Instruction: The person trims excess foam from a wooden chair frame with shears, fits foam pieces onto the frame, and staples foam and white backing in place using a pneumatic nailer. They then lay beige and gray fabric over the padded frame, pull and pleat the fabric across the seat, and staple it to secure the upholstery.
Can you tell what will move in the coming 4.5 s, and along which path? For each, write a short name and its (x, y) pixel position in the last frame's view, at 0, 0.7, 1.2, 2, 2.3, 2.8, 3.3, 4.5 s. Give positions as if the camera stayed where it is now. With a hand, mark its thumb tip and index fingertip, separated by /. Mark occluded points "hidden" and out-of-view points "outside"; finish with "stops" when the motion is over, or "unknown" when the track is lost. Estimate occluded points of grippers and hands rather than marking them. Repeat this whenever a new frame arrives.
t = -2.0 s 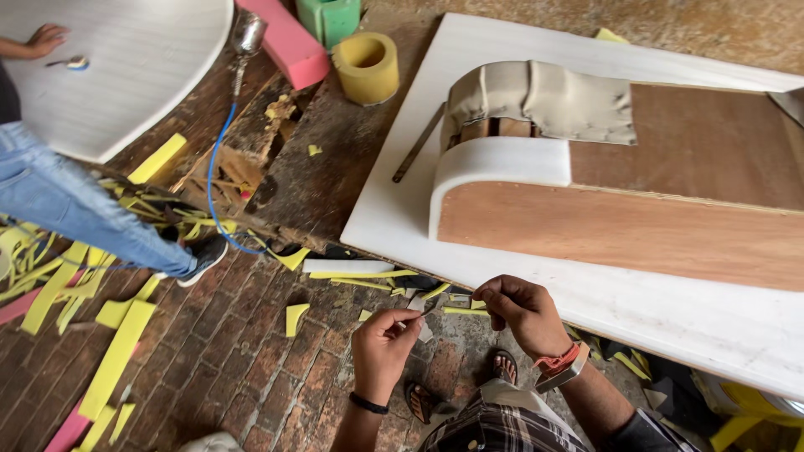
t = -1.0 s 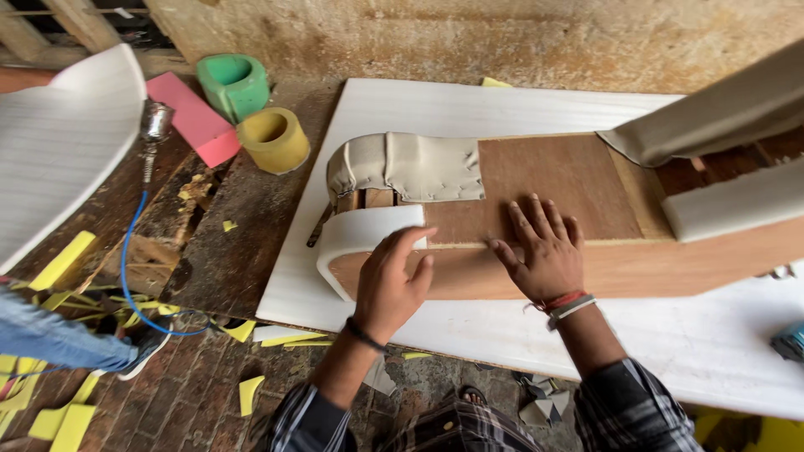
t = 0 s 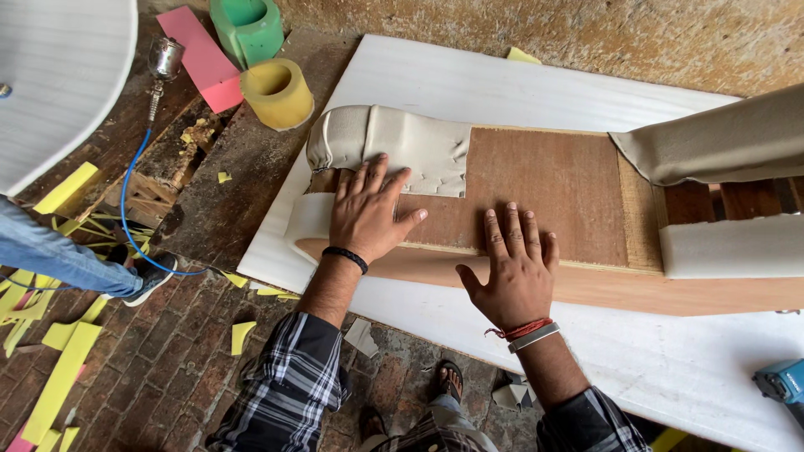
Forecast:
long wooden chair frame with beige upholstery: (590, 207) (616, 280) (612, 269) (619, 283) (614, 278) (616, 269) (482, 354) outside
left hand: (424, 215)/(405, 170) (407, 277)/(358, 239) (388, 262)/(337, 233) (364, 257)/(330, 236) (364, 253)/(325, 231) (362, 229)/(344, 225) outside outside
right hand: (461, 266)/(490, 209) (523, 337)/(564, 299) (669, 297)/(760, 281) outside outside outside (603, 220)/(692, 175) outside

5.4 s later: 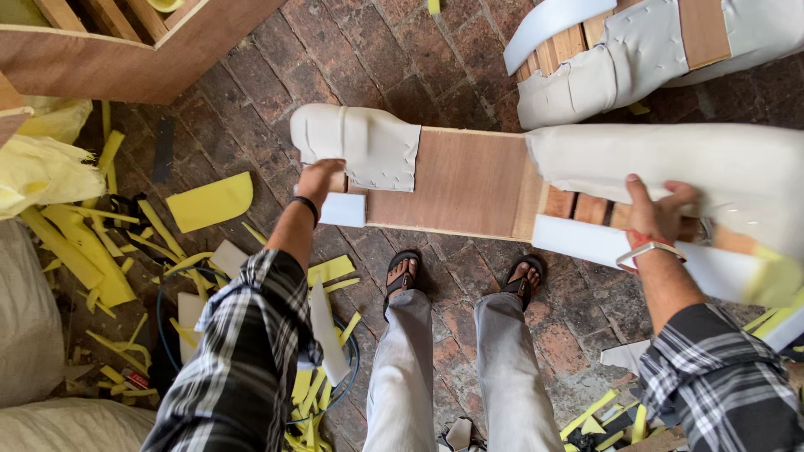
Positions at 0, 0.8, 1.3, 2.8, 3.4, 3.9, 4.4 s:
left hand: (352, 155)/(359, 150) (433, 300)/(441, 291) (435, 375)/(450, 364) outside outside outside outside
right hand: (627, 170)/(667, 174) (546, 264)/(552, 251) (642, 419)/(638, 385) outside outside unknown

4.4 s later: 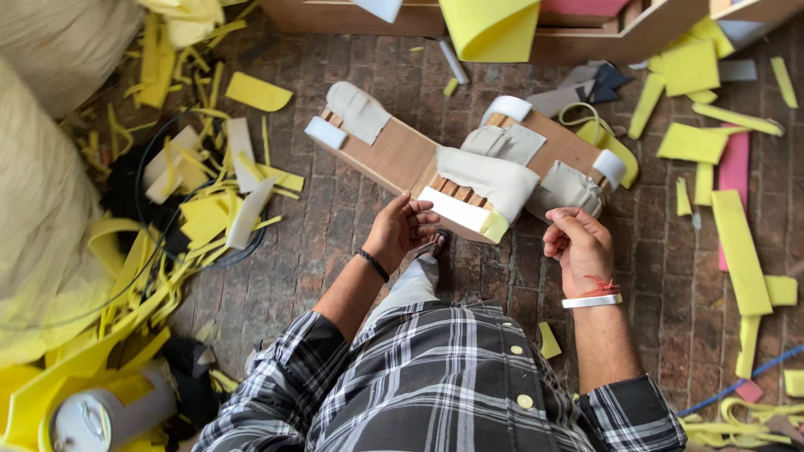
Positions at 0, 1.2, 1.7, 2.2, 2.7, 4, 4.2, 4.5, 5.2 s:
blue pneumatic nailer: hidden hidden hidden outside outside outside outside outside (337, 197)
left hand: (405, 194)/(429, 207) (443, 122)/(459, 140) (475, 122)/(493, 140) (284, 258)/(305, 250) outside outside outside outside (277, 277)/(291, 271)
right hand: (560, 214)/(554, 217) (543, 193)/(536, 198) (594, 195)/(588, 199) (401, 168)/(400, 172) (198, 349)/(206, 345) outside outside outside (331, 189)/(338, 194)

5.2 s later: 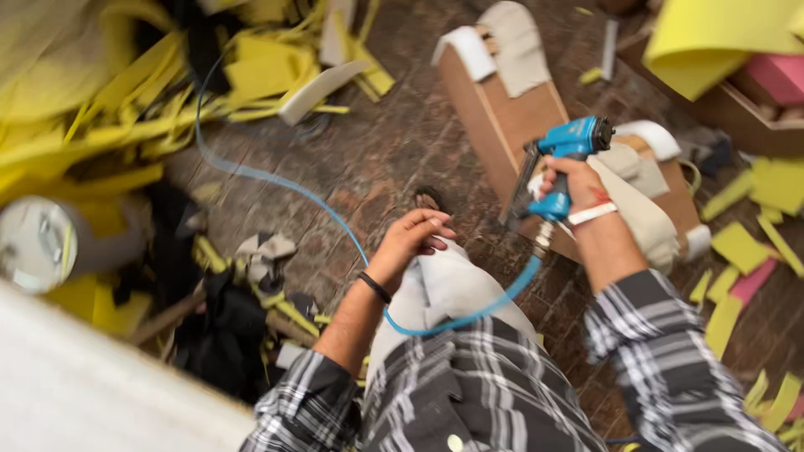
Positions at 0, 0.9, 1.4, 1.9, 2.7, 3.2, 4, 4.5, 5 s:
blue pneumatic nailer: (559, 169) (636, 215) (631, 222) (611, 201) (588, 182) (589, 179) (652, 251) (651, 249) (650, 229)
left hand: (434, 221)/(446, 219) (600, 242)/(581, 225) (578, 241)/(577, 228) (576, 240)/(578, 228) (553, 234)/(554, 222) (554, 234)/(554, 222) (578, 252)/(565, 231) stops
right hand: (542, 151)/(547, 162) (619, 223)/(624, 229) (620, 230)/(629, 236) (598, 208)/(605, 214) (577, 190)/(583, 196) (573, 183)/(579, 188) (639, 258)/(649, 265) (639, 256)/(648, 262) (637, 238)/(644, 244)

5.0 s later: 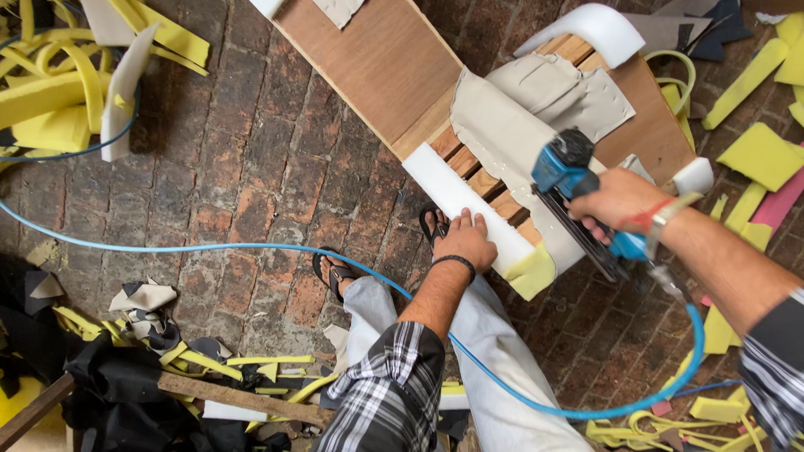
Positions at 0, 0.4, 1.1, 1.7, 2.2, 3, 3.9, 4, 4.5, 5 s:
blue pneumatic nailer: (584, 201) (540, 196) (551, 174) (510, 178) (558, 191) (452, 102) (397, 80) (396, 84) (396, 98) (396, 98)
left hand: (486, 244)/(477, 210) (483, 242)/(480, 211) (478, 241)/(482, 211) (476, 242)/(484, 209) (484, 230)/(481, 217) (419, 184)/(401, 196) (341, 140)/(329, 107) (353, 146)/(333, 112) (422, 223)/(418, 206) (424, 273)/(426, 263)
right hand: (572, 214)/(583, 222) (533, 204)/(548, 215) (541, 176)/(539, 181) (501, 187)/(509, 199) (553, 183)/(542, 178) (448, 94)/(433, 92) (494, 185)/(475, 190) (498, 184)/(478, 189) (517, 186)/(493, 185) (609, 207)/(569, 195)

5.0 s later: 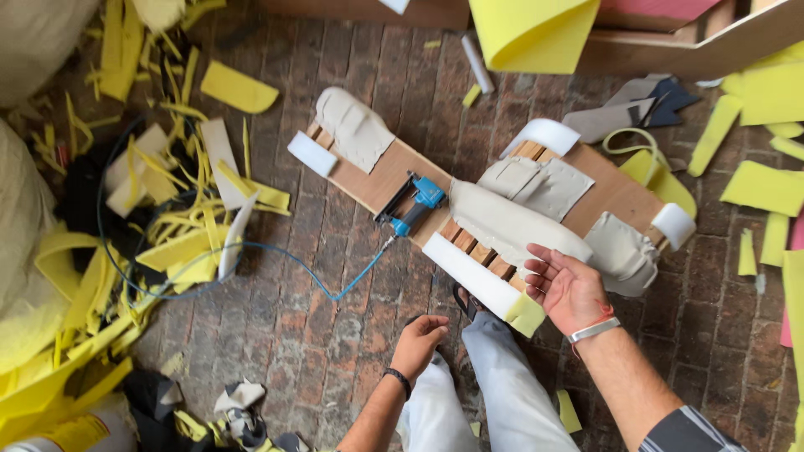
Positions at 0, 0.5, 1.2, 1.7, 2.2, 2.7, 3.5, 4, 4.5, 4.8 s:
left hand: (446, 327)/(449, 321) (410, 337)/(423, 328) (494, 348)/(506, 341) outside outside outside outside outside outside outside
right hand: (557, 252)/(533, 249) (697, 384)/(657, 359) outside outside outside outside outside outside outside outside

